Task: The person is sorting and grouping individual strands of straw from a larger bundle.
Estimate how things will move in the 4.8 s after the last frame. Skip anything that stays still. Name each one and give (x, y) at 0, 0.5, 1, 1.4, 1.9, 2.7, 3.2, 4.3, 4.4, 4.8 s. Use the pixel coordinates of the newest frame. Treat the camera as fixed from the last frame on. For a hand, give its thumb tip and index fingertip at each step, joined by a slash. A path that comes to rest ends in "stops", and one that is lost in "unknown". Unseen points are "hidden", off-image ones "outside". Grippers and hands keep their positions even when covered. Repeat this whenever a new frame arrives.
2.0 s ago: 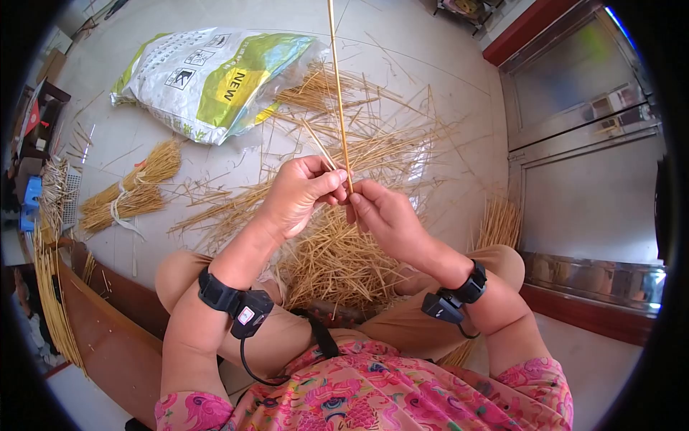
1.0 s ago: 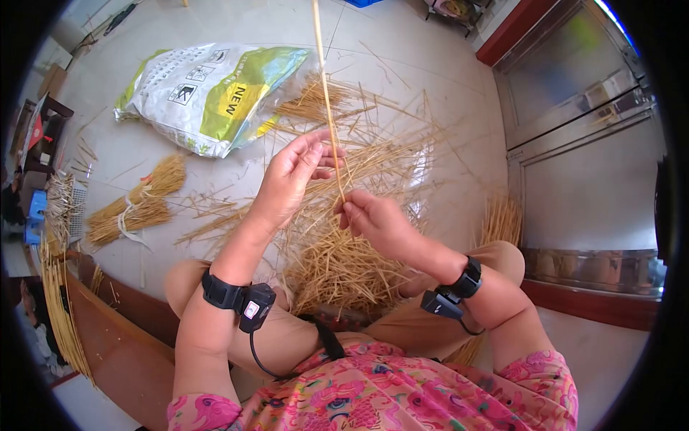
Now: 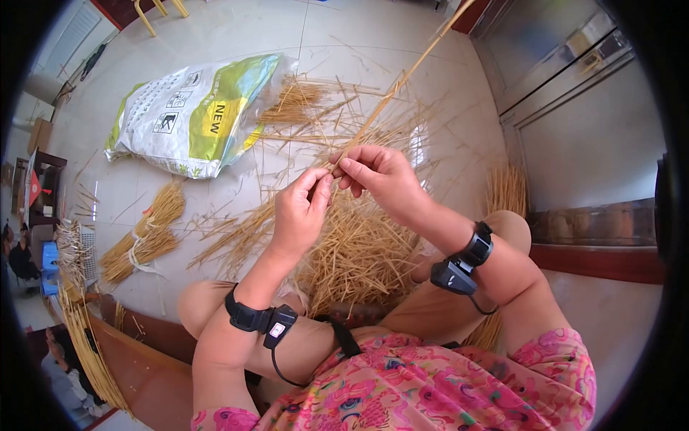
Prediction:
long straw stalk: (396, 88) (385, 91) (389, 91) (393, 91) (370, 92) (385, 95) (370, 91) (390, 94) (392, 94) (375, 92)
left hand: (329, 179)/(330, 177) (333, 180)/(337, 178) (330, 179)/(334, 179) (338, 182)/(342, 185) (338, 181)/(342, 188) (339, 185)/(342, 189) (336, 182)/(345, 192) (339, 187)/(342, 190) (342, 187)/(347, 194) (336, 182)/(347, 198)
right hand: (344, 162)/(334, 164) (347, 160)/(339, 164) (363, 140)/(358, 145) (366, 140)/(361, 147) (359, 146)/(352, 155) (353, 165)/(353, 171) (347, 165)/(347, 172) stops

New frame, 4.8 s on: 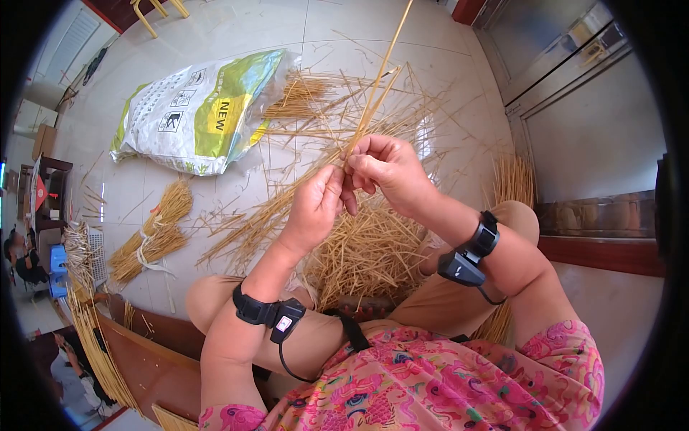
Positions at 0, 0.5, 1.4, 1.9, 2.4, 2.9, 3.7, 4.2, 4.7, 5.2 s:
long straw stalk: (378, 82) (387, 83) (392, 77) (382, 79) (376, 81) (352, 83) (398, 84) (440, 82) (444, 84) (389, 70)
straw sheath strip: (376, 108) (386, 110) (387, 106) (386, 107) (388, 109) (390, 108) hidden hidden hidden hidden
left hand: (341, 173)/(353, 189) (346, 176)/(358, 191) (342, 173)/(344, 179) (346, 176)/(355, 184) (344, 175)/(355, 188) (338, 170)/(352, 189) (330, 173)/(330, 177) (323, 169)/(326, 155) (323, 159)/(324, 148) (310, 156)/(312, 149)
right hand: (354, 159)/(353, 163) (356, 160)/(354, 165) (353, 150)/(355, 159) (356, 155)/(358, 159) (355, 156)/(358, 162) (363, 143)/(363, 150) (400, 78)/(393, 81) (356, 142)/(348, 138) (362, 139)/(347, 135) (371, 130)/(360, 135)

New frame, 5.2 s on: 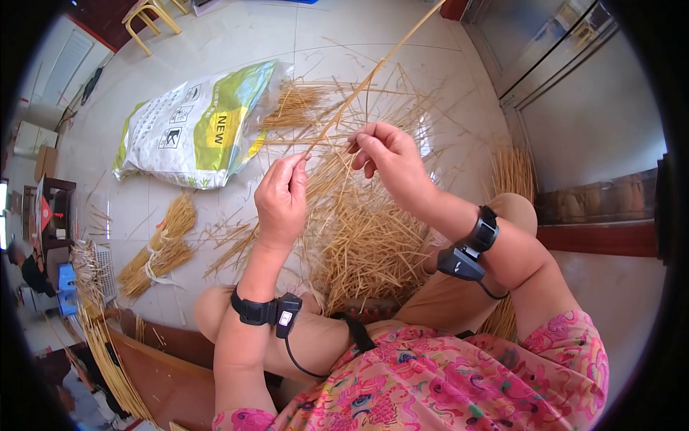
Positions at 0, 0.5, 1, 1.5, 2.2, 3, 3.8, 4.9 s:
long straw stalk: (371, 75) (389, 79) (402, 83) (394, 84) (393, 85) (406, 96) (417, 91) (415, 90)
left hand: (302, 165)/(303, 159) (311, 170)/(313, 164) (321, 172)/(322, 169) (310, 170)/(310, 161) (314, 173)/(312, 166) (320, 177)/(322, 163) (329, 176)/(327, 167) (325, 174)/(323, 173)
right hand: (358, 136)/(349, 141) (351, 135)/(349, 135) (355, 133)/(352, 133) (400, 85)/(394, 85) (386, 105)/(378, 104) (344, 154)/(342, 160) (347, 159)/(343, 160) (342, 162)/(340, 162)

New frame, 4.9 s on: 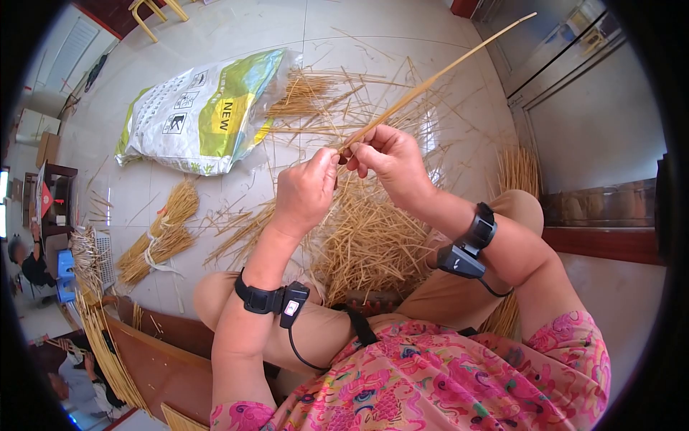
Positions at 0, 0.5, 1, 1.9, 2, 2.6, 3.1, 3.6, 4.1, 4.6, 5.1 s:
long straw stalk: (431, 81) (435, 81) (428, 77) (451, 90) (447, 78) (427, 72) (436, 78) (418, 73) (418, 76) (355, 70) (408, 49)
straw sheath strip: hidden hidden hidden (378, 117) (378, 118) (399, 130) (394, 129) (384, 137) (390, 129) (370, 156) hidden
left hand: (336, 160)/(334, 159) (340, 162)/(341, 169) (338, 160)/(339, 171) (343, 164)/(341, 159) (341, 164)/(340, 160) (338, 163)/(334, 164) (336, 163)/(334, 161) (332, 165)/(328, 161) (337, 165)/(334, 164) (311, 153)/(313, 153) (315, 157)/(314, 155)
right hand: (355, 148)/(352, 148) (358, 150)/(352, 148) (358, 147)/(352, 146) (356, 149)/(351, 152) (355, 148)/(350, 151) (358, 148)/(350, 146) (357, 147)/(350, 151) (344, 168)/(341, 166) (355, 153)/(351, 155) (368, 188)/(369, 186) (340, 155)/(337, 156)

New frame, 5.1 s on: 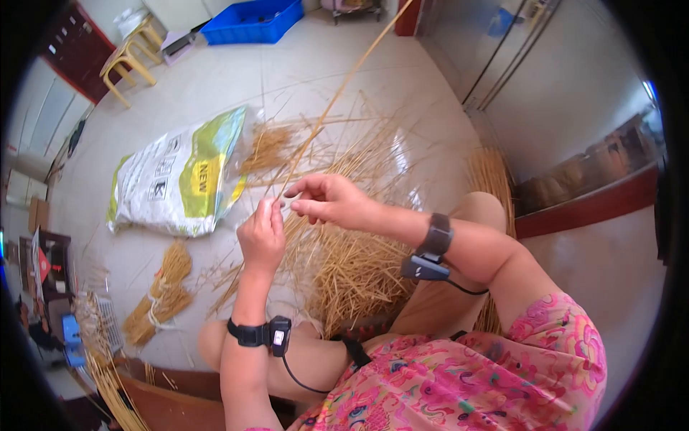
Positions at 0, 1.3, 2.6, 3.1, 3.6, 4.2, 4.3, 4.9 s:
left hand: (276, 208)/(276, 207) (294, 218)/(279, 196) (277, 228)/(263, 206) (279, 231)/(267, 207) (285, 235)/(277, 210) (288, 240)/(282, 213) (290, 240)/(284, 213) (292, 238)/(287, 216)
right hand: (293, 203)/(292, 204) (309, 178)/(311, 183) (502, 393)/(507, 390) (520, 317)/(527, 314) (485, 193)/(483, 191) (454, 160)/(453, 151) (436, 156)/(431, 145) (395, 220)/(390, 220)

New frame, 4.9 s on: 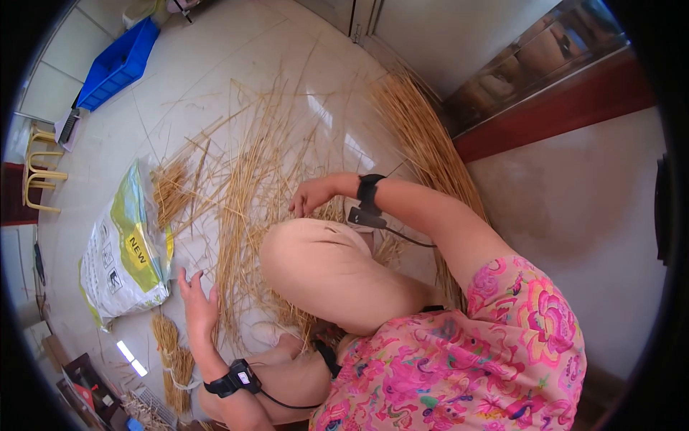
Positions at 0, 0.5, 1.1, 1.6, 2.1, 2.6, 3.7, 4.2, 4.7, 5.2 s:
long straw stalk: hidden (319, 134) (200, 144) (129, 244) (156, 215) (155, 229) (158, 230) (157, 229) (156, 230) (151, 223)
left hand: (212, 290)/(198, 273) (219, 292)/(208, 275) (210, 285)/(197, 267) (173, 325)/(184, 295) (221, 305)/(229, 300) (209, 298)/(218, 295) (211, 299)/(219, 298) (212, 300)/(224, 299) (212, 301)/(225, 298) (202, 304)/(211, 303)
right hand: (304, 215)/(301, 215) (317, 163)/(328, 171) (210, 166)/(219, 171) (148, 275)/(160, 279) (200, 282)/(204, 285) (183, 271)/(185, 274) (194, 280)/(198, 283) (192, 277)/(195, 280) (188, 276)/(192, 278) (199, 266)/(204, 272)

